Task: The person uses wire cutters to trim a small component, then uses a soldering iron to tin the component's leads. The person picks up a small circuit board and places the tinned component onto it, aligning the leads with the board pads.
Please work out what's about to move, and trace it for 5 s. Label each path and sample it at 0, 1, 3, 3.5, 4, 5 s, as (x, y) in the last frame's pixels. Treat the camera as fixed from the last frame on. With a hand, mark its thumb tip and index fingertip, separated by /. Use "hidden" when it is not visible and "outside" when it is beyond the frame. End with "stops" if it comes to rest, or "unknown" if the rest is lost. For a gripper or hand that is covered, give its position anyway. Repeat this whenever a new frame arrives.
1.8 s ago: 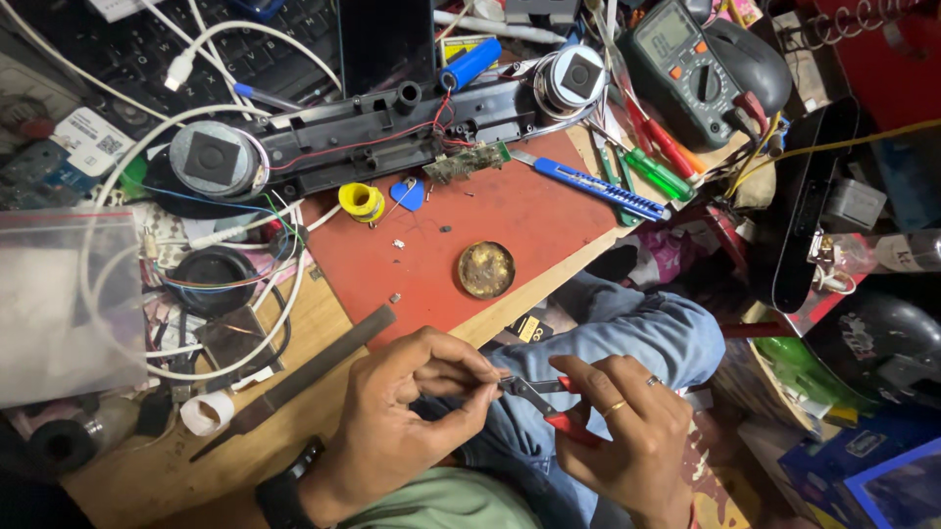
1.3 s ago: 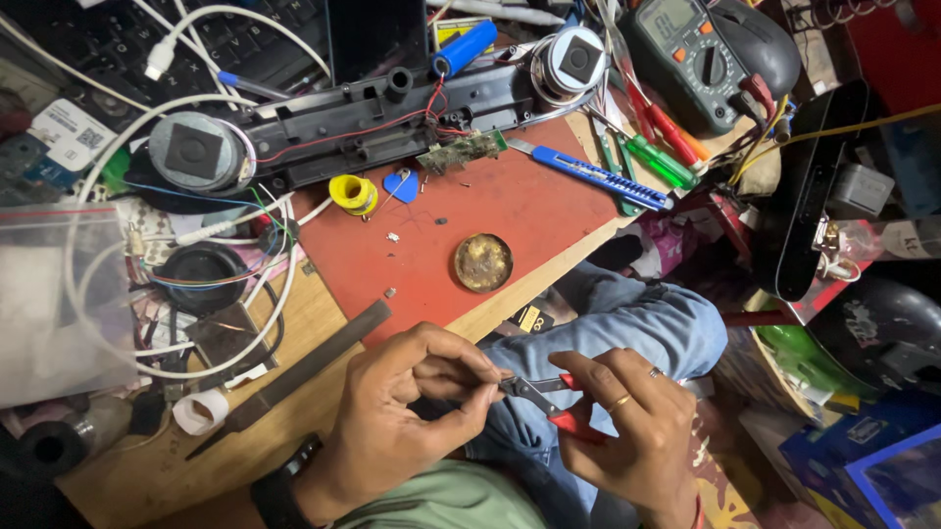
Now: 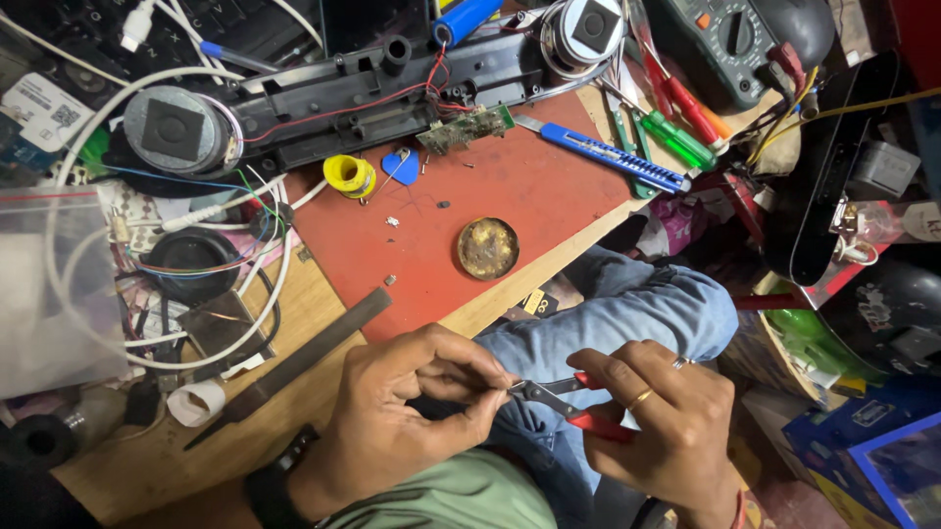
red-handled wire cutters: (573, 406) (575, 399) hidden (571, 461) (587, 427) (558, 375)
tiny metal connector component: (510, 388) (519, 391) hidden hidden (523, 417) (494, 361)
right hand: (599, 413)/(578, 359) (593, 406)/(580, 344) (570, 376)/(564, 352) (578, 465)/(586, 424) (609, 424)/(594, 373) (577, 376)/(568, 315)

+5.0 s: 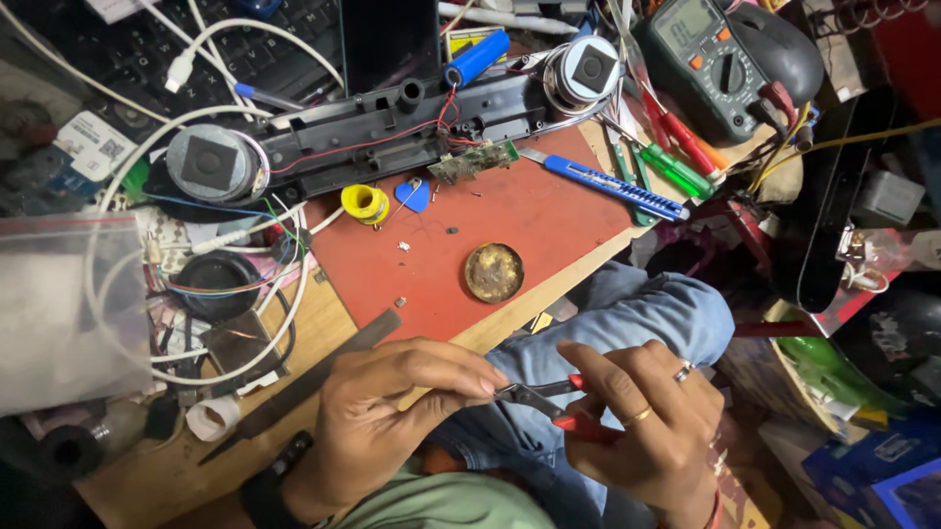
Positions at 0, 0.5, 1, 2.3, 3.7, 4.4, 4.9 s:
red-handled wire cutters: (562, 407) (562, 410) (560, 412) (565, 421) (564, 428) (562, 436) (567, 447)
tiny metal connector component: (497, 392) (498, 398) (499, 396) (495, 404) (501, 414) (496, 419) (501, 430)
left hand: (479, 394)/(481, 383) (479, 401)/(481, 388) (480, 398)/(479, 385) (476, 403)/(474, 394) (472, 406)/(479, 401) (469, 414)/(474, 408) (474, 423)/(476, 417)
right hand: (581, 407)/(570, 347) (609, 393)/(585, 347) (604, 397)/(588, 351) (611, 402)/(601, 360) (605, 421)/(592, 369) (606, 421)/(607, 381) (605, 430)/(611, 382)

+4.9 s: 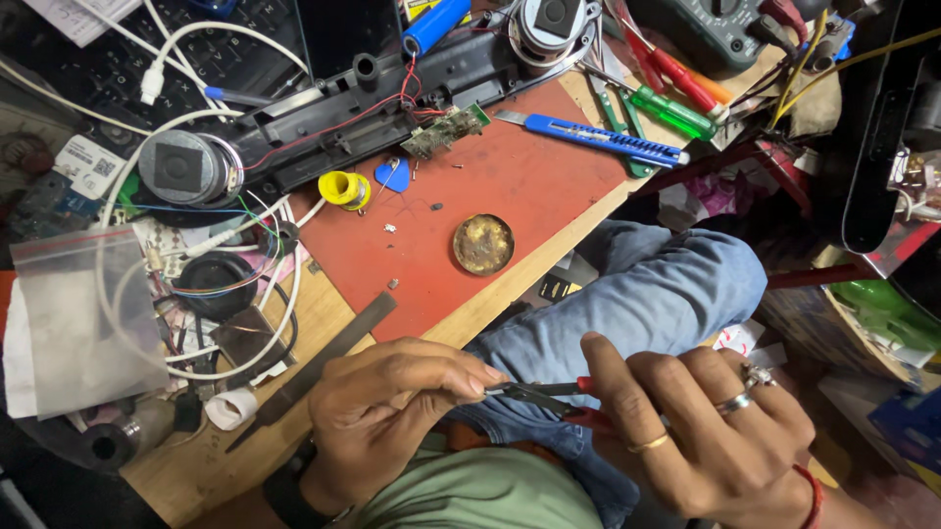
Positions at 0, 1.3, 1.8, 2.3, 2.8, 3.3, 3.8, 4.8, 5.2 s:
red-handled wire cutters: (562, 401) (556, 392) (569, 391) (572, 398) (569, 403) (565, 406) (560, 405) (570, 396) (615, 352)
tiny metal connector component: (493, 389) (492, 376) (500, 385) (502, 393) (502, 395) (499, 394) (497, 393) (495, 382) (490, 370)
left hand: (467, 385)/(464, 378) (469, 374)/(470, 363) (478, 387)/(473, 379) (482, 395)/(474, 390) (480, 395)/(475, 393) (477, 390)/(472, 391) (474, 387)/(471, 390) (476, 383)/(471, 377) (475, 378)/(443, 344)
right hand: (603, 382)/(602, 332) (603, 376)/(596, 342) (595, 371)/(597, 321) (606, 371)/(600, 328) (613, 387)/(604, 339) (607, 399)/(600, 345) (626, 386)/(600, 340) (630, 390)/(601, 336) (628, 356)/(623, 294)

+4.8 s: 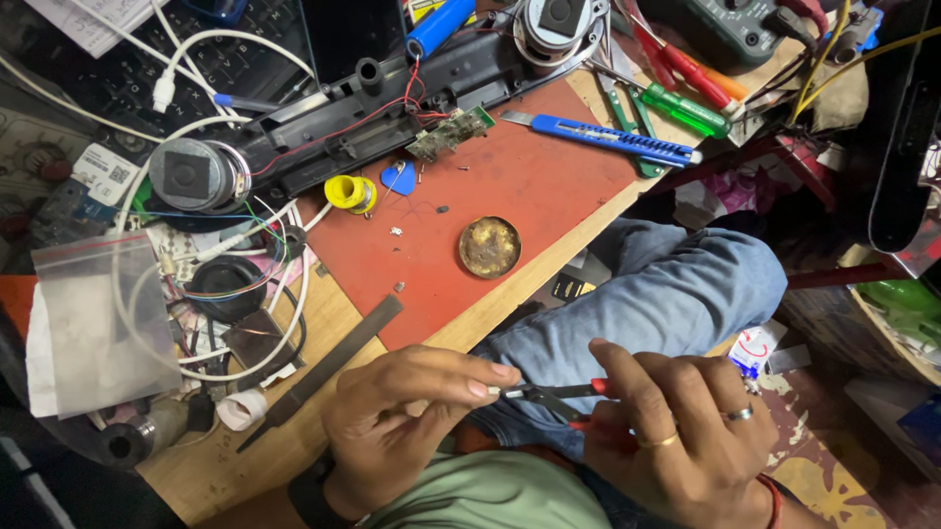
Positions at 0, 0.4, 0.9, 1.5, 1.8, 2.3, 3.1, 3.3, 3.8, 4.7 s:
red-handled wire cutters: (575, 404) (623, 360) (657, 86) outside outside outside stops
tiny metal connector component: (497, 391) (493, 379) (485, 371) (472, 332) (467, 317) (458, 291) (452, 281) (452, 287) (461, 294) (463, 310)
left hand: (478, 392)/(472, 386) (477, 386)/(444, 352) (469, 374)/(464, 360) (491, 344)/(487, 329) (491, 337)/(497, 324) (445, 306)/(440, 288) (442, 300)/(436, 279) (441, 302)/(440, 284) (445, 311)/(443, 291) (451, 323)/(447, 303)
right hand: (638, 399)/(607, 344) (636, 364)/(629, 301) (644, 111)/(672, 29) outside outside (509, 258)/(507, 187) (475, 246)/(462, 192) (475, 248)/(464, 199) (463, 338)/(480, 287) (505, 358)/(508, 289)

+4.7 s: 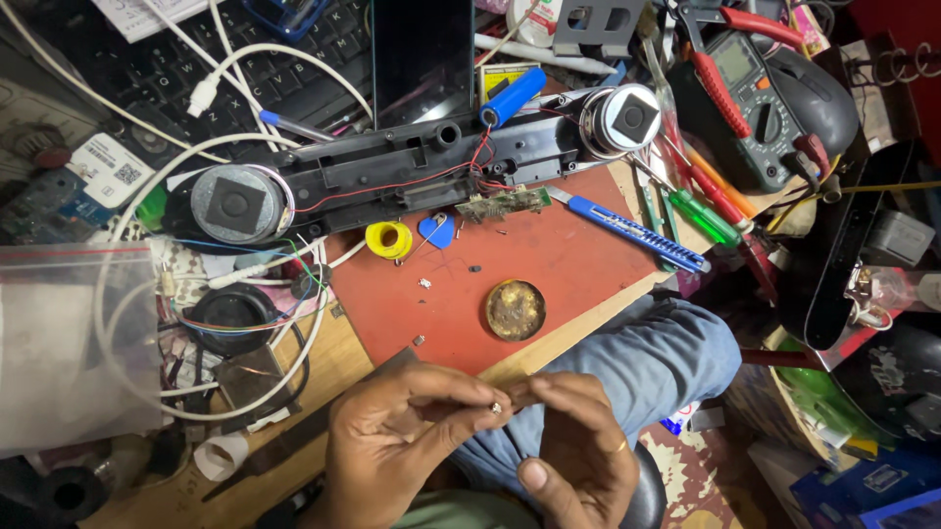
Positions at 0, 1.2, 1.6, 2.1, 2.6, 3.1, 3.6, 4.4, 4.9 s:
tiny metal connector component: (496, 407) (483, 381) (479, 372) (485, 371) (488, 385) (487, 382) (485, 372) (450, 383) (357, 306)
left hand: (481, 418)/(481, 398) (466, 395)/(476, 375) (466, 390)/(473, 367) (469, 392)/(477, 366) (472, 400)/(484, 371) (470, 401)/(481, 371) (469, 395)/(477, 368) (443, 396)/(439, 371) (352, 329)/(335, 302)
right hand: (535, 464)/(546, 395) (500, 351)/(509, 298) (500, 355)/(515, 302) (506, 396)/(538, 358) (483, 404)/(496, 387) (477, 403)/(496, 384) (536, 437)/(582, 394) outside outside

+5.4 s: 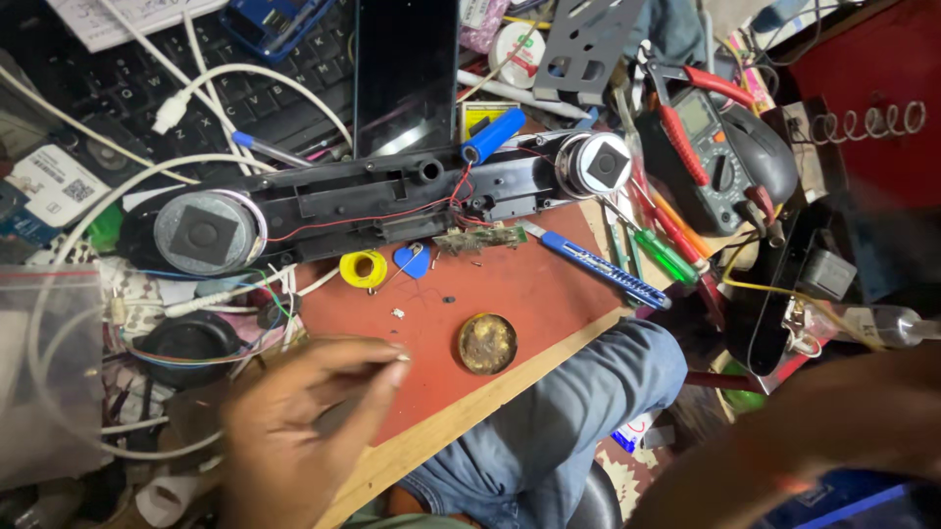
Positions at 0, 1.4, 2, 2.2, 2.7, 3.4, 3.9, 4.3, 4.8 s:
tiny metal connector component: (403, 357) (423, 328) (428, 327) (430, 327) (429, 328) (430, 331) (421, 325) stops
orange and yellow soldering iron: hidden (633, 292) (561, 241) (548, 232) (554, 238) (555, 238) (617, 333) (636, 362) (640, 367)
left hand: (388, 376)/(388, 349) (416, 348)/(414, 327) (419, 348)/(415, 325) (420, 347)/(416, 324) (420, 348)/(416, 325) (421, 351)/(418, 328) (413, 347)/(410, 321) (419, 346)/(416, 321) (422, 341)/(415, 318)
right hand: outside (692, 309)/(715, 278) (611, 257)/(646, 242) (596, 241)/(639, 224) (610, 246)/(643, 242) (608, 262)/(644, 243) (642, 320)/(682, 360) (648, 339)/(699, 391) (646, 339)/(700, 390)

